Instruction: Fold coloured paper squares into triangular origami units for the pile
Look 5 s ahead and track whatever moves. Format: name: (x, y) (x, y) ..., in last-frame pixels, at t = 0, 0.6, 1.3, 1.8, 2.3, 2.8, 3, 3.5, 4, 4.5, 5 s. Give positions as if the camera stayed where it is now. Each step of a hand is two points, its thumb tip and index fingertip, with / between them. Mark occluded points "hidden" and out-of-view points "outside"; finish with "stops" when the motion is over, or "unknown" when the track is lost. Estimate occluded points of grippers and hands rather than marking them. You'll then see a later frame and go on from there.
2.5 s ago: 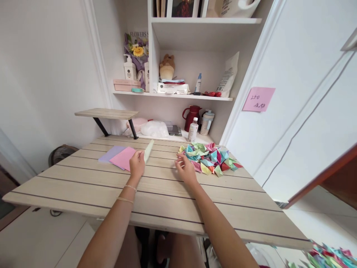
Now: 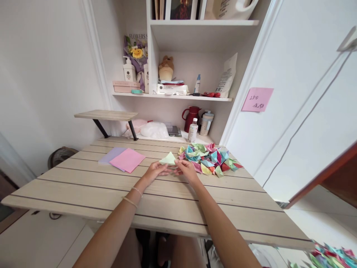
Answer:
light green paper square: (169, 159) (166, 164) (171, 162) (173, 162) (173, 165) (173, 164) (173, 167) (170, 171) (168, 169) (173, 171) (169, 165)
left hand: (168, 166)/(169, 165) (160, 159)/(169, 160) (173, 171)/(173, 162) (170, 167)/(171, 161) (171, 168)/(171, 162) (171, 170)/(168, 158) (171, 173)/(163, 154) (170, 171)/(169, 164) (166, 165)/(164, 164) (170, 168)/(170, 164) (166, 165)/(165, 161)
right hand: (176, 162)/(175, 166) (172, 167)/(171, 169) (172, 165)/(172, 161) (173, 164)/(172, 163) (174, 164)/(172, 160) (173, 169)/(171, 161) (173, 171)/(170, 166) (174, 170)/(171, 160) (171, 169)/(173, 163) (178, 168)/(175, 163) (176, 167)/(176, 164)

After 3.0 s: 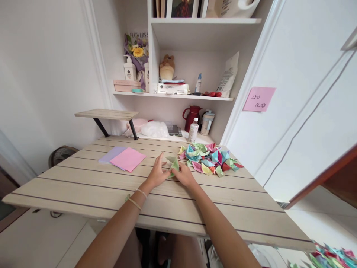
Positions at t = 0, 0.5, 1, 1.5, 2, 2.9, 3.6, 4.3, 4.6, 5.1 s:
left hand: (171, 172)/(163, 153) (170, 170)/(169, 163) (167, 165)/(164, 163) (170, 168)/(170, 164) (166, 164)/(166, 160) (169, 165)/(168, 163) (170, 166)/(169, 162) (168, 162)/(170, 162) (168, 162)/(170, 162) (169, 168)/(170, 170)

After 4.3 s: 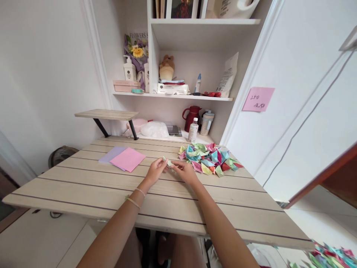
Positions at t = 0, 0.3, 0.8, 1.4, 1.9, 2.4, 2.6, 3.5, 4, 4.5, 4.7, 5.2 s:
left hand: (168, 162)/(170, 162) (168, 162)/(170, 162) (170, 168)/(171, 170) (169, 165)/(167, 157) (169, 166)/(170, 162) (169, 164)/(168, 162) (167, 163)/(167, 162) (169, 166)/(168, 162) (170, 166)/(172, 162) (171, 166)/(168, 161) (169, 166)/(169, 163) (170, 169)/(171, 170)
right hand: (173, 167)/(170, 163) (173, 168)/(170, 164) (175, 169)/(172, 163) (178, 163)/(177, 160) (176, 166)/(175, 161) (175, 165)/(174, 161) (177, 162)/(174, 163) (175, 165)/(173, 163) (173, 167)/(172, 162) (177, 167)/(175, 164) (177, 166)/(174, 161) (173, 167)/(172, 168)

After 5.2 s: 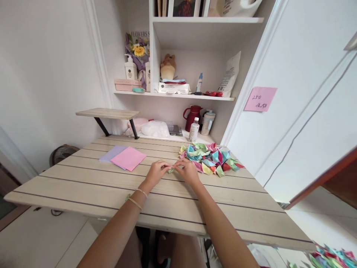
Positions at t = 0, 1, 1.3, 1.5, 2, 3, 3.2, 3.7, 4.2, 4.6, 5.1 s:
light green paper square: (171, 169) (172, 166) (171, 165) (169, 165) (166, 161) (218, 152) hidden hidden hidden hidden hidden
light pink paper square: (129, 158) (129, 158) (129, 158) (129, 158) (129, 158) (129, 154) (159, 156) (169, 158) (168, 154) (166, 163) (165, 163)
left hand: (171, 168)/(172, 169) (170, 164)/(169, 160) (172, 168)/(171, 164) (171, 166)/(170, 167) (166, 160)/(166, 160) (138, 156)/(140, 156) (153, 154)/(155, 155) (158, 157)/(156, 155) (154, 154)/(159, 153) (165, 163)/(164, 158) (165, 164)/(166, 163)
right hand: (174, 167)/(173, 167) (176, 166)/(174, 167) (175, 166)/(174, 167) (173, 167)/(172, 167) (173, 166)/(174, 165) (219, 157)/(221, 154) (183, 160)/(186, 152) (178, 162)/(176, 162) (180, 166)/(174, 161) (177, 162)/(175, 162) (174, 170)/(172, 167)

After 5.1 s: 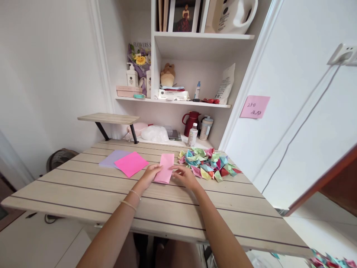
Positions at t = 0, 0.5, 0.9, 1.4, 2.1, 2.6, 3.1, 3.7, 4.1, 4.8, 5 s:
light pink paper square: (165, 168) (169, 166) (173, 164) (169, 166) (169, 167) (171, 165) (183, 157) (164, 175) (168, 168) (170, 166) (170, 166)
left hand: (165, 169)/(165, 168) (167, 171)/(166, 167) (168, 174)/(169, 171) (169, 172)/(170, 171) (172, 177)/(173, 173) (173, 176)/(173, 174) (169, 171)/(167, 172) (163, 169)/(164, 162) (165, 167)/(165, 164) (170, 173)/(169, 170) (170, 172)/(169, 170)
right hand: (173, 174)/(171, 171) (173, 174)/(171, 173) (176, 168)/(176, 168) (174, 172)/(174, 168) (173, 171)/(178, 163) (174, 170)/(180, 160) (185, 163)/(185, 163) (171, 180)/(169, 175) (174, 171)/(174, 173) (175, 171)/(175, 169) (175, 170)/(175, 172)

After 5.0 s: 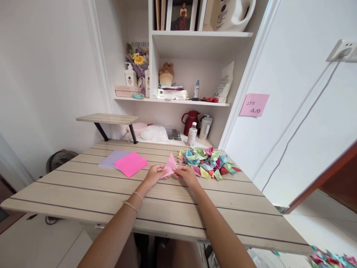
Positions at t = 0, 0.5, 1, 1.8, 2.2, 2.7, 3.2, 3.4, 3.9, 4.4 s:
light pink paper square: (170, 166) (169, 168) (173, 162) (171, 169) (171, 173) (171, 173) (172, 167) (171, 168) (166, 173) (169, 172)
left hand: (170, 172)/(168, 170) (172, 177)/(170, 173) (168, 171)/(165, 169) (170, 173)/(171, 167) (173, 178)/(171, 168) (168, 175)/(161, 160) (169, 174)/(170, 167) (169, 173)/(170, 169) (165, 170)/(165, 170) (166, 169)/(169, 165)
right hand: (174, 170)/(175, 172) (171, 174)/(174, 176) (177, 167)/(178, 171) (176, 167)/(175, 167) (172, 171)/(170, 169) (173, 170)/(170, 168) (171, 171)/(168, 173) (171, 171)/(169, 174) (170, 173)/(165, 170) (174, 170)/(170, 166)

